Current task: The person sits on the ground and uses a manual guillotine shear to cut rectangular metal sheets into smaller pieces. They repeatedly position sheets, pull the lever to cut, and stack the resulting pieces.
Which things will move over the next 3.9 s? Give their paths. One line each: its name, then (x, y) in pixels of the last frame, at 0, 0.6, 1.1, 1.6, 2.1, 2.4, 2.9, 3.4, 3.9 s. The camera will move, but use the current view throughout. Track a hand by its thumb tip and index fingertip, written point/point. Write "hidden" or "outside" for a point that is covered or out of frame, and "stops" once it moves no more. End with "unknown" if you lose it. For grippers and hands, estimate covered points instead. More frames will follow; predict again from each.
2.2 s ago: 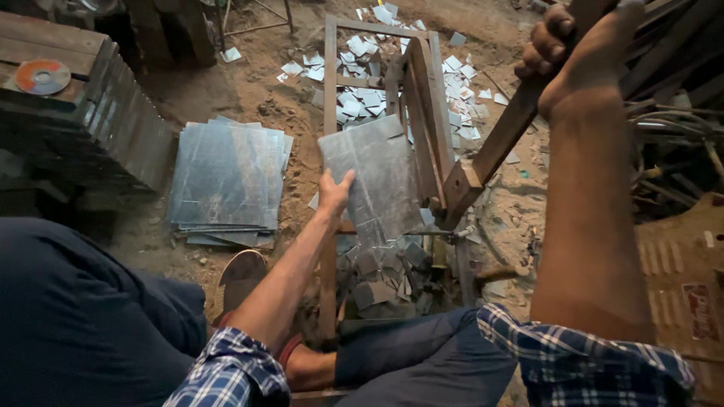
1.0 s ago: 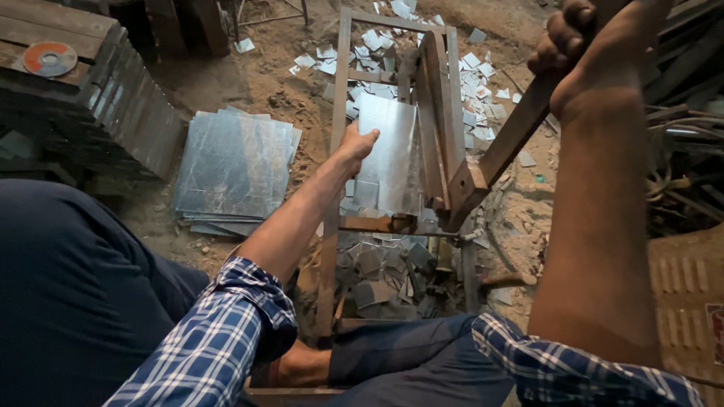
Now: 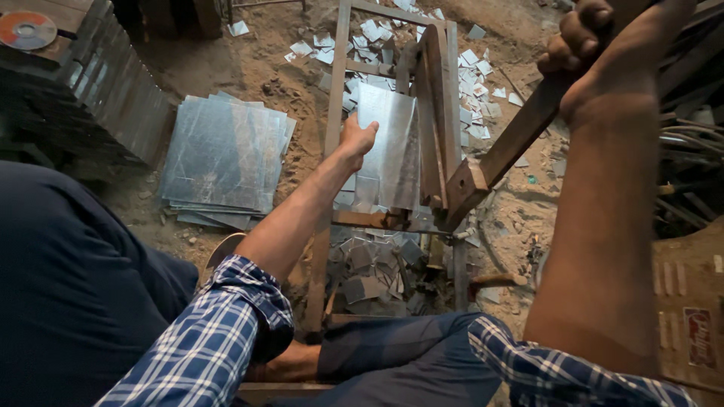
notched galvanized metal sheet: (385, 147) (387, 149) (388, 147) (388, 144) (388, 144) (386, 146) (390, 151) (400, 167) (407, 155)
rusty steel shear lever: (541, 109) (543, 112) (546, 109) (544, 110) (545, 112) (546, 180) (534, 269) (545, 120) (536, 115)
left hand: (377, 122)/(371, 116) (376, 125)/(372, 119) (376, 123)/(368, 116) (378, 121)/(371, 113) (378, 119)/(370, 110) (377, 121)/(368, 113) (377, 137)/(370, 141) (387, 157)/(386, 157) (403, 143)/(395, 138)
right hand: outside/(611, 50) (701, 6)/(612, 54) (707, 4)/(617, 53) (693, 8)/(617, 49) (695, 14)/(620, 52) (706, 133)/(604, 146) outside/(630, 263) (712, 12)/(627, 64) outside/(614, 47)

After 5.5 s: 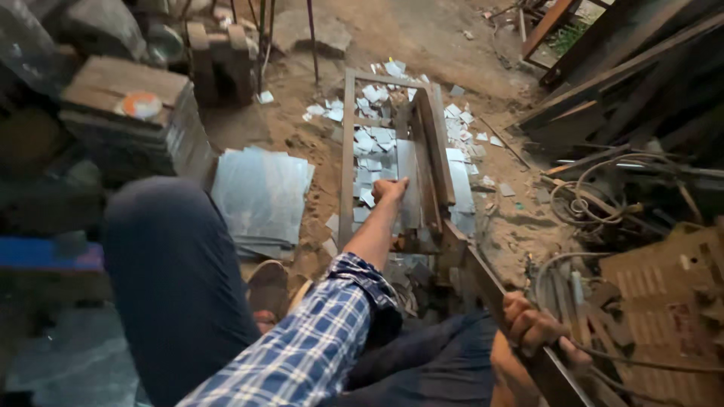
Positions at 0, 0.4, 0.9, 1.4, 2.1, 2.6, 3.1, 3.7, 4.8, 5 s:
notched galvanized metal sheet: (412, 183) (413, 183) (413, 188) (398, 209) (388, 206) (375, 181) (377, 175) (380, 171) stops
rusty steel shear lever: (511, 317) (547, 237) (521, 136) (513, 143) (514, 148) (514, 153) (520, 153) stops
left hand: (411, 177)/(398, 179) (411, 177)/(399, 182) (415, 182)/(406, 190) (381, 210)/(378, 208) (368, 211)/(366, 207) (343, 188)/(341, 188) (350, 177)/(348, 178) (353, 176)/(350, 176) stops
right hand: (531, 316)/(531, 333) (630, 228)/(587, 251) (611, 59)/(558, 88) (605, 72)/(554, 95) (594, 76)/(556, 94) (581, 79)/(548, 96) (588, 74)/(567, 97) (618, 74)/(567, 103) (614, 80)/(567, 101) (613, 80)/(567, 99)

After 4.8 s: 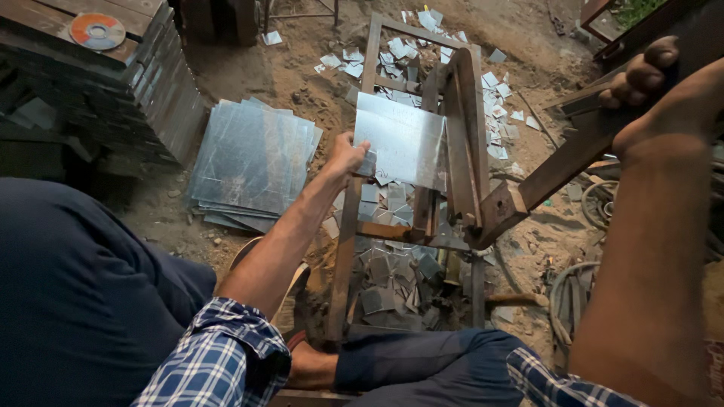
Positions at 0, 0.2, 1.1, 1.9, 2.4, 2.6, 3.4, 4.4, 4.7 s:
notched galvanized metal sheet: (399, 140) (400, 140) (401, 144) (436, 163) (435, 156) (435, 156) (440, 156) stops
rusty steel shear lever: (585, 147) (584, 147) (551, 339) (607, 142) (608, 140) (606, 139) (548, 353) (588, 197) (612, 126)
left hand: (369, 143)/(365, 141) (370, 141)/(365, 140) (371, 138)/(366, 140) (424, 167)/(417, 165) (428, 160)/(420, 158) (429, 160)/(420, 159) (435, 156)/(425, 159) (441, 152)/(431, 155) (435, 160)/(427, 166)
right hand: outside/(661, 88) outside/(663, 86) (663, 346)/(616, 367) outside/(670, 89) outside/(662, 96) outside/(663, 99) outside outside/(656, 144) outside/(699, 63)

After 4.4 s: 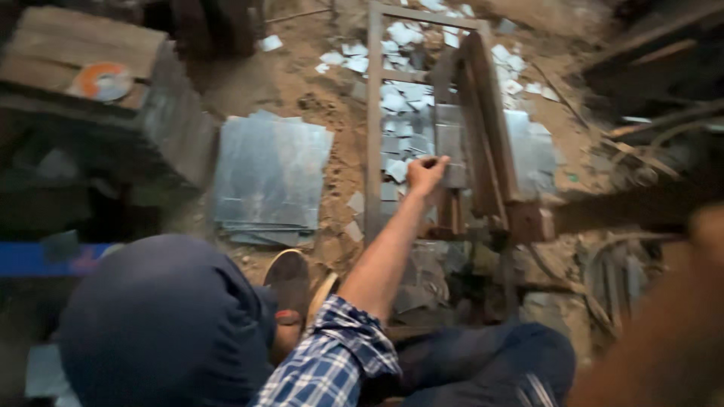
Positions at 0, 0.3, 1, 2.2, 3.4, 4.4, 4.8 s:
notched galvanized metal sheet: (457, 147) (457, 151) (415, 187) (410, 201) (344, 224) (405, 254) (403, 260)
rusty steel shear lever: (633, 213) (656, 121) (600, 174) stops
left hand: (458, 143)/(447, 146) (451, 151)/(444, 156) (376, 181)/(376, 181) (373, 187)/(369, 167) (314, 178)/(311, 171) (376, 223)/(390, 223) (383, 236)/(390, 236)
right hand: outside/(699, 121) outside (548, 299)/(528, 286) (522, 287)/(486, 274) (405, 269)/(402, 268) (439, 277)/(443, 271) (444, 279)/(445, 284)

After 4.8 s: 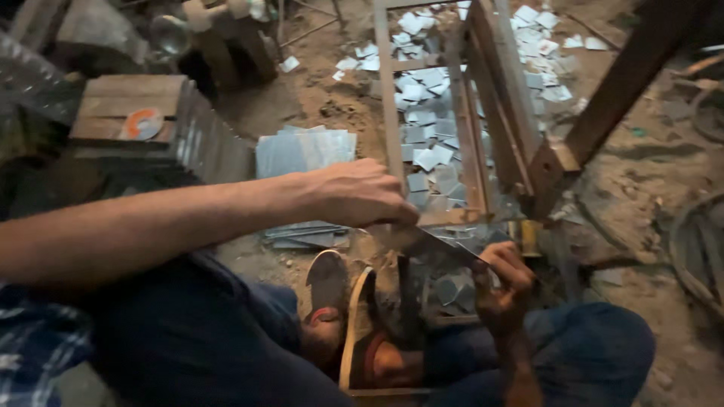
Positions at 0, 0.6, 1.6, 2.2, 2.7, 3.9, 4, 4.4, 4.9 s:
left hand: (397, 220)/(406, 220) (398, 224)/(401, 223) (395, 224)/(418, 228) (407, 231)/(405, 225) (410, 224)/(408, 220) (425, 218)/(421, 205) (426, 217)/(423, 205) (419, 212)/(424, 208) (415, 213)/(417, 207)
right hand: (472, 258)/(476, 264) (491, 255)/(493, 253) (468, 243)/(457, 262) (464, 263)/(461, 261) (471, 271)/(468, 277) (462, 267)/(469, 265) (468, 264)/(471, 267) (497, 250)/(487, 261) (473, 261)/(465, 262)

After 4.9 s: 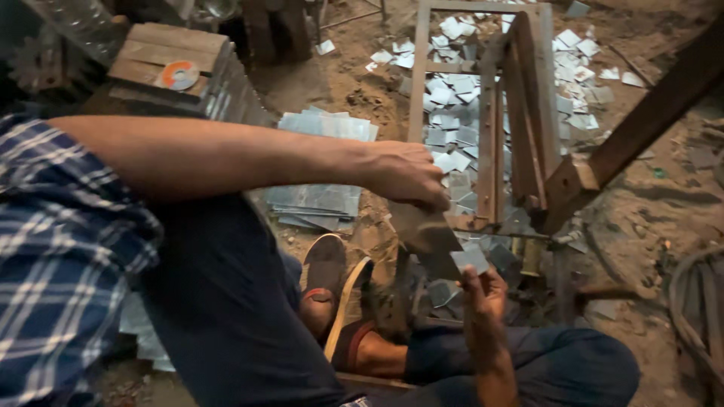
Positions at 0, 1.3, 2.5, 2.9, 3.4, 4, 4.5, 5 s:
notched galvanized metal sheet: (428, 235) (433, 243) (429, 237) (424, 234) (424, 223) (418, 238) (437, 222) (437, 220)
left hand: (426, 209)/(429, 204) (427, 213)/(430, 210) (424, 212)/(426, 204) (424, 210)/(426, 201) (426, 204)/(427, 195) (447, 224)/(425, 226) (422, 161)/(428, 160) (425, 148)/(436, 142)
right hand: (473, 268)/(465, 268) (499, 265)/(479, 274) (453, 262)/(455, 256) (456, 271)/(460, 267) (480, 256)/(527, 238) (374, 285)/(418, 241) (438, 264)/(443, 275) (440, 262)/(444, 258)

